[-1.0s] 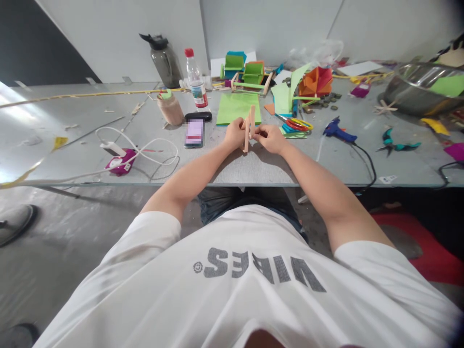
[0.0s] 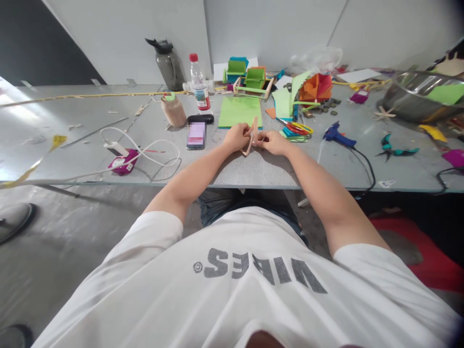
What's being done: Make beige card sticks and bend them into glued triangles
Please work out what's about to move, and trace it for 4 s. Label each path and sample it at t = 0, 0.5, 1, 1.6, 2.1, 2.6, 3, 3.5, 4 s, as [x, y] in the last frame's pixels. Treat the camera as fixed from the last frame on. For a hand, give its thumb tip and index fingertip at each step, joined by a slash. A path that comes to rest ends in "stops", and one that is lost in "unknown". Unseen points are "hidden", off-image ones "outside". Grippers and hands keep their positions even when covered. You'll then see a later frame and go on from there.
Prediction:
right hand: [249, 145]/[257, 145] [249, 142]/[256, 143] [251, 149]/[256, 149] [252, 147]/[253, 150] [254, 145]/[254, 150] [252, 148]/[256, 150] [248, 142]/[252, 145] [249, 127]/[253, 140] [249, 127]/[252, 136]

